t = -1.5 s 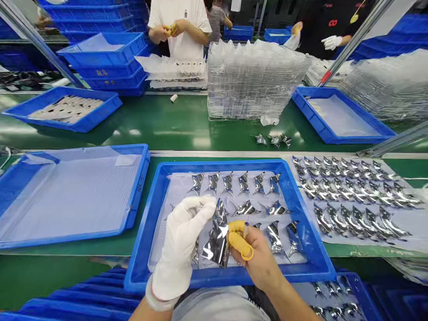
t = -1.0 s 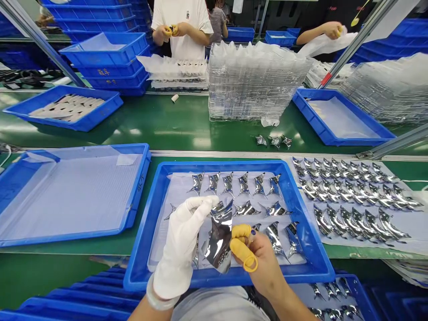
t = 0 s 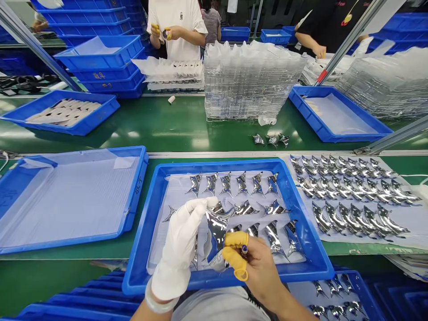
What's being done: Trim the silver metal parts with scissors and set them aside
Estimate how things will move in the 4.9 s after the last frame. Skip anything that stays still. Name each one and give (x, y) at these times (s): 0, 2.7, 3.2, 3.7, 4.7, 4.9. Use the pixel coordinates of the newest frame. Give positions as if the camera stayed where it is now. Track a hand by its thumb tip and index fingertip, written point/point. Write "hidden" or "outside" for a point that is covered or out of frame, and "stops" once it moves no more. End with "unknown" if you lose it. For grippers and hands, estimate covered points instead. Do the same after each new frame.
silver metal part: (217, 234) hidden (410, 225) stops
silver metal part: (195, 184) (195, 184) hidden hidden (226, 225) (222, 229)
small blue-ended trimming tool: (243, 250) hidden outside (322, 198) (244, 250) (240, 248)

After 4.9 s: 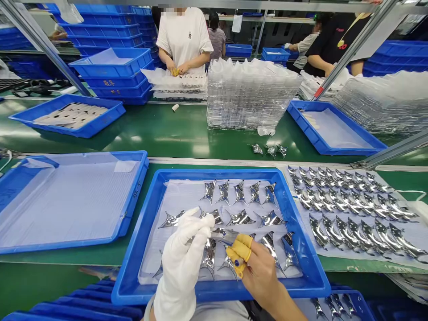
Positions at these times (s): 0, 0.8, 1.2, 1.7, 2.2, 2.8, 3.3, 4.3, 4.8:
silver metal part: (217, 236) (222, 237) (220, 234) (219, 235) (227, 237) (218, 242) (220, 244) (218, 244) (230, 224)
small blue-ended trimming tool: (234, 257) (250, 246) (247, 252) (238, 258) (241, 249) (247, 243) (247, 240) (247, 234) (257, 232)
left hand: (204, 232)/(209, 221) (209, 216)/(207, 215) (201, 222)/(205, 212) (204, 231)/(206, 223) (212, 250)/(220, 245) (208, 212)/(203, 210) (213, 210)/(207, 209) (212, 213)/(210, 207) (241, 243)/(228, 216)
right hand: (237, 247)/(222, 248) (229, 250)/(237, 267) (227, 248)/(230, 264) (240, 251)/(230, 266) (231, 243)/(222, 249) (225, 253)/(236, 268) (232, 239)/(231, 251) (230, 239)/(230, 250) (235, 235)/(241, 240)

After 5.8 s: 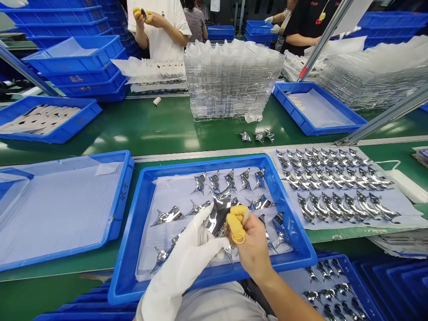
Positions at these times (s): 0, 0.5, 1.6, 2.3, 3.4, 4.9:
silver metal part: (219, 215) (219, 212) (216, 212) (217, 217) (206, 235) (207, 238)
small blue-ended trimming tool: (246, 213) (244, 214) (243, 218) (244, 214) (241, 228) (229, 217)
left hand: (229, 234)/(214, 204) (223, 228)/(213, 203) (220, 223)/(215, 203) (205, 216)/(213, 205) (196, 206)/(193, 199) unknown
right hand: (221, 219)/(231, 223) (218, 221)/(229, 226) (218, 220)/(226, 227) (219, 221)/(228, 228) (218, 236)/(219, 245) (207, 226)/(217, 235)

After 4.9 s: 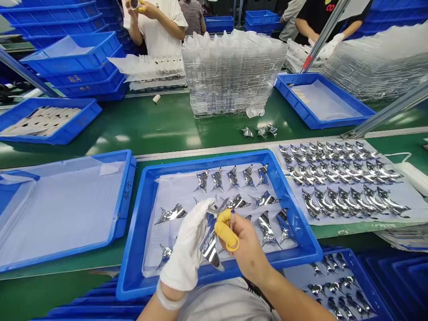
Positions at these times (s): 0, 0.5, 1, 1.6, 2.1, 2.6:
silver metal part: (210, 239) (210, 221) (180, 204) (160, 182) (167, 186) (167, 186)
silver metal part: (201, 180) (201, 180) (201, 180) (201, 180) (207, 190) (215, 206)
small blue-ended trimming tool: (232, 216) (234, 222) (226, 201) (227, 199) (236, 197) (238, 209)
right hand: (210, 225)/(221, 233) (219, 224)/(228, 235) (222, 205)/(227, 216) (222, 203)/(226, 210) (228, 198)/(231, 210) (222, 216)/(235, 227)

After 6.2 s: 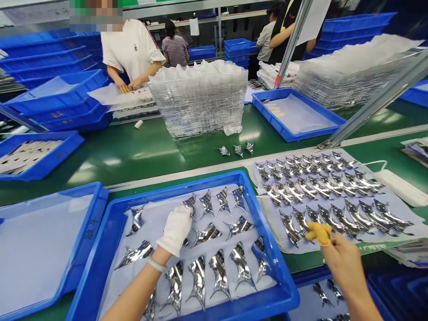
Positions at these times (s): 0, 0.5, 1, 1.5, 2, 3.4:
silver metal part: (190, 205) (188, 251) (178, 253) (173, 273) (172, 273) (161, 286)
small blue-ended trimming tool: (321, 232) (210, 260) (212, 280) (190, 305) (193, 307) hidden
left hand: (195, 214)/(191, 211) (179, 247)/(189, 245) (180, 258)/(171, 230) (146, 278)/(148, 263) unknown
right hand: (315, 234)/(309, 234) (200, 259)/(194, 265) (183, 272)/(182, 286) (190, 276)/(169, 275) (189, 280)/(164, 281) (170, 277)/(178, 282)

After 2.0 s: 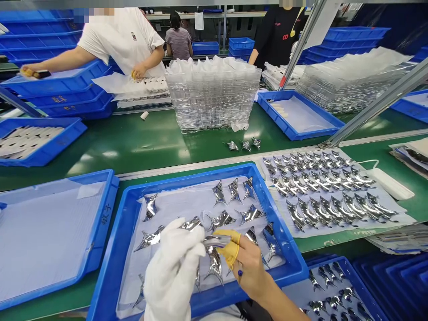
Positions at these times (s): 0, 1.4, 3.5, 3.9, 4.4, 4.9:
silver metal part: (214, 242) (209, 249) (209, 257) (204, 242) (202, 251) (161, 206)
small blue-ended trimming tool: (237, 266) hidden hidden (238, 256) (232, 243) (222, 218)
right hand: (228, 247)/(208, 247) (220, 240)/(219, 249) (215, 243)/(220, 254) (214, 249)/(218, 264) (211, 242)/(212, 252) (219, 220)/(219, 230)

